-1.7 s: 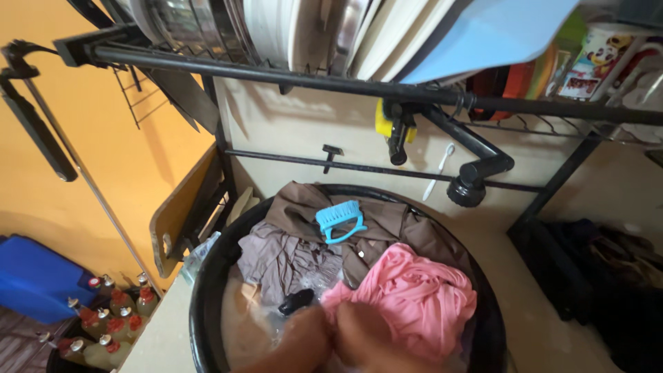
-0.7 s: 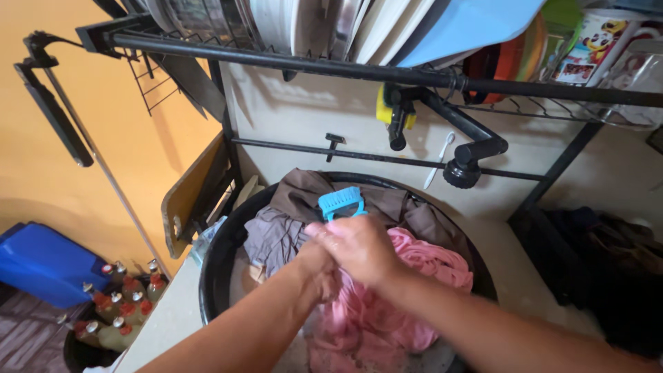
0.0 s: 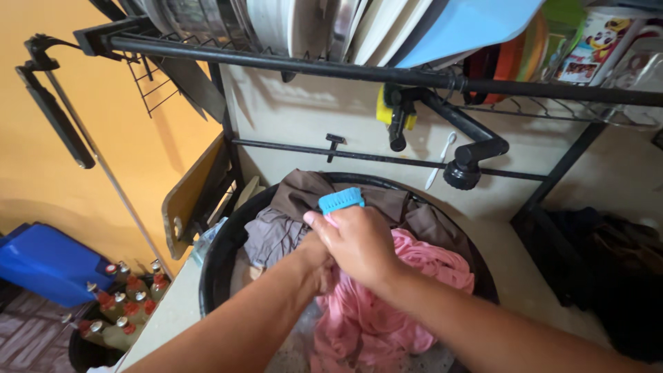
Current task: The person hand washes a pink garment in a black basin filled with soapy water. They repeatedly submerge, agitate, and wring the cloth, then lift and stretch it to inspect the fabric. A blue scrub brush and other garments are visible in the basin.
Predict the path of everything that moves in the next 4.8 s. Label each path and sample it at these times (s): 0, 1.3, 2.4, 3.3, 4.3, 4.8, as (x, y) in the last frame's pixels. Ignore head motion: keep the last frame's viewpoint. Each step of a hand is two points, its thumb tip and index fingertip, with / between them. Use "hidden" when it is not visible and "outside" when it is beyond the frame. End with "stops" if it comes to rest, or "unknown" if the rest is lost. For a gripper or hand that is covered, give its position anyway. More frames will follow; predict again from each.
pink garment: (383, 306) (376, 281) (372, 265) (376, 265) (400, 291) (394, 299)
left hand: (343, 222)/(348, 237) (365, 206)/(376, 204) (345, 197)/(354, 199) (345, 195)/(348, 204) (342, 243)/(362, 256) (351, 246)/(364, 258)
right hand: (321, 210)/(346, 235) (375, 169)/(370, 187) (385, 161)/(362, 177) (382, 195)/(365, 194) (329, 234)/(337, 247) (316, 234)/(337, 252)

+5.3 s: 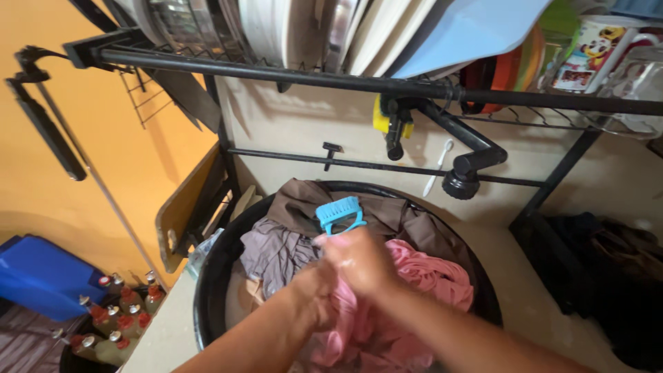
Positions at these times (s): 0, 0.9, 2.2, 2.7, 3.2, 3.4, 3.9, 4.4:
pink garment: (394, 309) (380, 305) (355, 287) (350, 273) (364, 289) (410, 296) (402, 293) (381, 313)
left hand: (346, 254)/(358, 265) (354, 233)/(378, 243) (298, 194)/(319, 204) (266, 185)/(288, 191) (303, 204)/(334, 215) (344, 232)/(376, 243) (336, 237)/(367, 248) (337, 235)/(370, 248)
right hand: (313, 246)/(337, 264) (331, 217)/(353, 234) (380, 238)/(376, 236) (417, 213)/(411, 204) (393, 203)/(373, 199) (310, 221)/(327, 247) (304, 223)/(312, 249) (306, 209)/(324, 240)

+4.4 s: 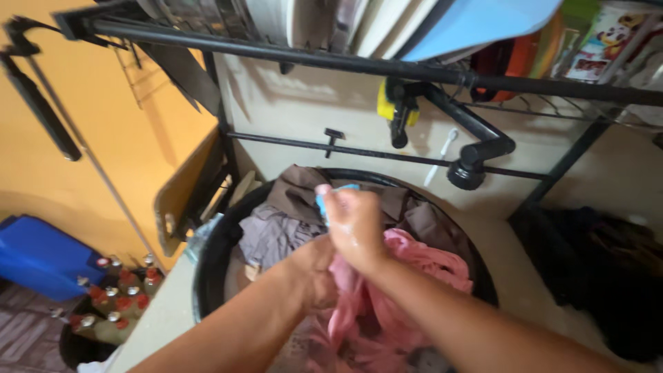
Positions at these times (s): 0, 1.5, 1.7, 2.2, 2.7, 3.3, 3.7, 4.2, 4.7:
pink garment: (383, 300) (353, 267) (354, 269) (347, 267) (356, 289) (384, 281) (376, 260) (376, 291) (370, 310)
left hand: (340, 221)/(373, 236) (301, 230)/(309, 222) (291, 214)/(297, 209) (274, 196)/(290, 187) (295, 224)/(311, 229) (343, 328)/(338, 327) (352, 197)/(369, 208) (373, 209)/(389, 222) (367, 206)/(385, 223)
right hand: (310, 194)/(328, 226) (423, 175)/(402, 183) (425, 175)/(404, 185) (431, 177)/(412, 190) (396, 224)/(387, 231) (338, 327)/(339, 313) (423, 223)/(407, 223) (325, 196)/(340, 220) (331, 201)/(351, 230)

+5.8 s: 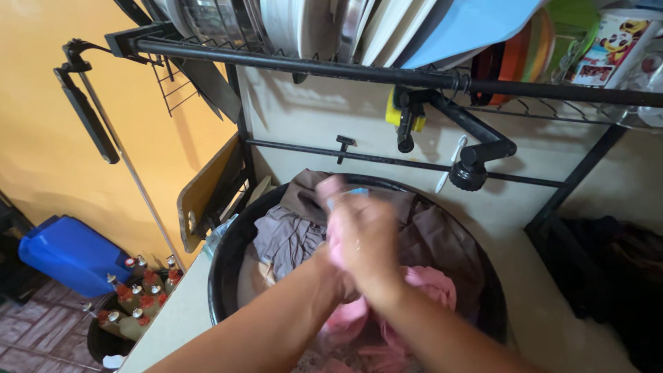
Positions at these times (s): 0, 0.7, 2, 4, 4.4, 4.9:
pink garment: (378, 316) (370, 303) (354, 261) (359, 300) (355, 286) (367, 280)
left hand: (370, 224)/(385, 225) (365, 222)/(381, 225) (310, 219)/(326, 209) (358, 213)/(354, 230) (357, 224)/(354, 237) (328, 301)/(316, 310)
right hand: (348, 183)/(348, 218) (334, 189)/(340, 207) (378, 215)/(365, 219) (316, 205)/(332, 231) (306, 203)/(321, 228) (303, 298)/(315, 283)

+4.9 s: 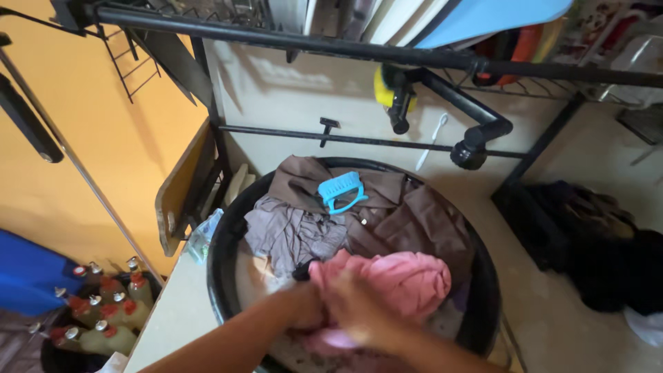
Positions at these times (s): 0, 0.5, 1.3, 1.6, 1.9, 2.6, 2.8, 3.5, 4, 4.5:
pink garment: (383, 288) (375, 306) (378, 331) (373, 325) (368, 315) (353, 271) (356, 264) (385, 326) (374, 320) (374, 315)
left hand: (345, 311)/(333, 322) (326, 319)/(316, 334) (367, 243)/(384, 257) (358, 235)/(375, 249) (332, 220)/(348, 231) (304, 228)/(313, 217) (301, 216)/(317, 199) (363, 239)/(368, 250) (370, 233)/(371, 248) (373, 236)/(371, 252)
right hand: (320, 310)/(329, 293) (319, 332)/(319, 325) (356, 214)/(362, 243) (342, 214)/(350, 250) (341, 200)/(348, 232) (424, 202)/(401, 206) (431, 187)/(409, 197) (322, 219)/(340, 251) (343, 214)/(358, 245) (343, 202)/(354, 235)

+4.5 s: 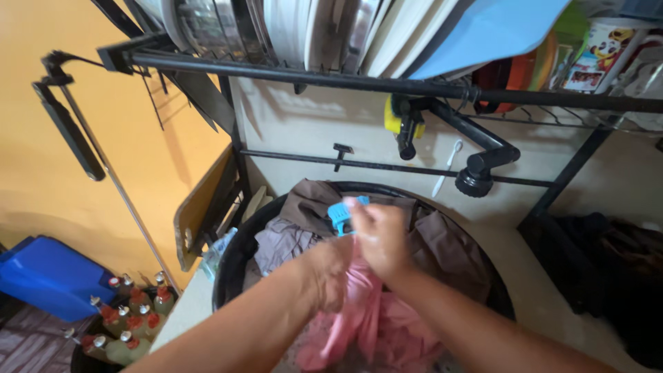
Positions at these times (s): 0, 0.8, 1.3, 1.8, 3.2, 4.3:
pink garment: (368, 316) (371, 313) (345, 312) (343, 324) (344, 285) (357, 335)
left hand: (368, 237)/(365, 253) (360, 348)/(353, 356) (326, 258)/(337, 265) (350, 237)/(374, 248) (298, 238)/(311, 214) (368, 234)/(396, 248)
right hand: (336, 203)/(347, 236) (353, 343)/(361, 341) (365, 316)/(371, 312) (350, 222)/(348, 235) (409, 283)/(410, 261) (363, 247)/(358, 260)

